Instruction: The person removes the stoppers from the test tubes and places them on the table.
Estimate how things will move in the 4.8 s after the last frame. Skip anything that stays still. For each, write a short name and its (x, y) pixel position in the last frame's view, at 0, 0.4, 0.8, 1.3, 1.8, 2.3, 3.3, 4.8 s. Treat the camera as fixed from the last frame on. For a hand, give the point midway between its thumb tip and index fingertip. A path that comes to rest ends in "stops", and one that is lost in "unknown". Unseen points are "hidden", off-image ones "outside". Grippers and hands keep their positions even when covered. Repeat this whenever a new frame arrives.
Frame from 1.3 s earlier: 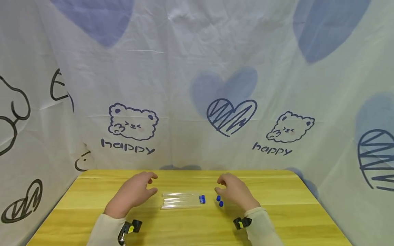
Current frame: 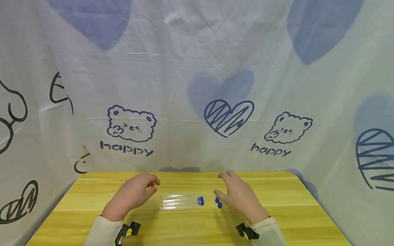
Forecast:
clear test tube: (180, 200) (180, 200) (180, 200) (181, 200) (181, 199) (183, 199) (189, 175) (186, 178)
blue stopper: (201, 199) (201, 199) (201, 199) (201, 199) (201, 199) (201, 202) (214, 177) (210, 177)
left hand: (159, 184) (165, 193) (165, 198) (165, 199) (166, 196) (172, 191) (167, 172) (167, 178)
right hand: (214, 181) (212, 181) (212, 182) (212, 185) (211, 187) (210, 187) (207, 177) (205, 175)

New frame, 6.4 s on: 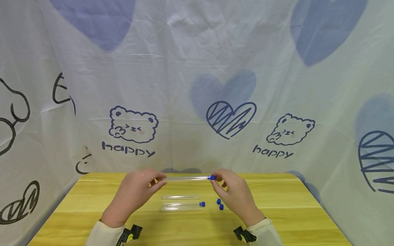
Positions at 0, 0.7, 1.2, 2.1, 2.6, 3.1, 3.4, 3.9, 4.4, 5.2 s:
blue stopper: (212, 178) (212, 179) (209, 180) (211, 179) (212, 178) (212, 179) (213, 178) (213, 179) (213, 178) (220, 175)

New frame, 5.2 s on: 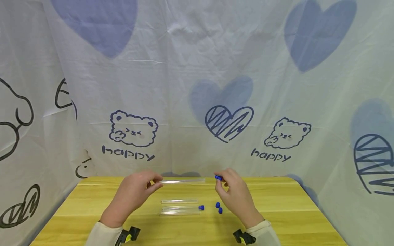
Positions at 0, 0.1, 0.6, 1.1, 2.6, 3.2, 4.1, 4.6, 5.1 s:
clear test tube: (183, 182) (182, 183) (184, 200) (182, 200) stops
blue stopper: (219, 178) (219, 178) (215, 182) (217, 181) (224, 205) (224, 205) (224, 205) (224, 205) hidden
clear test tube: (180, 208) (180, 208) (180, 208) (180, 208) (180, 208) (181, 206) (180, 180) (185, 181) (183, 182)
blue stopper: (201, 208) (201, 208) (201, 208) (201, 208) (201, 208) (201, 205) (204, 177) (211, 180) (210, 182)
left hand: (163, 181) (163, 182) (170, 194) (168, 197) (163, 201) (164, 204) (160, 181) (162, 181) (164, 182)
right hand: (213, 174) (213, 176) (212, 180) (213, 180) (219, 190) (215, 188) (210, 178) (208, 181) (206, 182)

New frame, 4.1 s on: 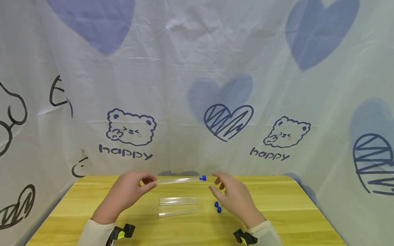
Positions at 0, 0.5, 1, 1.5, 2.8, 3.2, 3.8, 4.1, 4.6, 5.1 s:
blue stopper: (203, 178) (210, 181) stops

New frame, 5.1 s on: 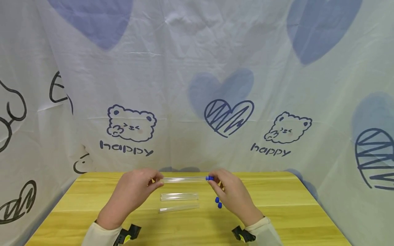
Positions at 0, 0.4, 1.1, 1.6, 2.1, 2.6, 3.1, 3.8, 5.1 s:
clear test tube: (184, 180) (184, 179) (185, 179) (182, 178) (179, 192) (181, 200) stops
blue stopper: (209, 178) (210, 179) (211, 177) (217, 174) (212, 178) (211, 181) (210, 181) (213, 180) (222, 192)
left hand: (164, 180) (164, 179) (165, 179) (163, 180) (164, 188) (165, 195) (163, 197) (162, 190) (166, 185)
right hand: (206, 178) (206, 178) (207, 177) (213, 175) (208, 178) (208, 180) (208, 181) (209, 178) (218, 191)

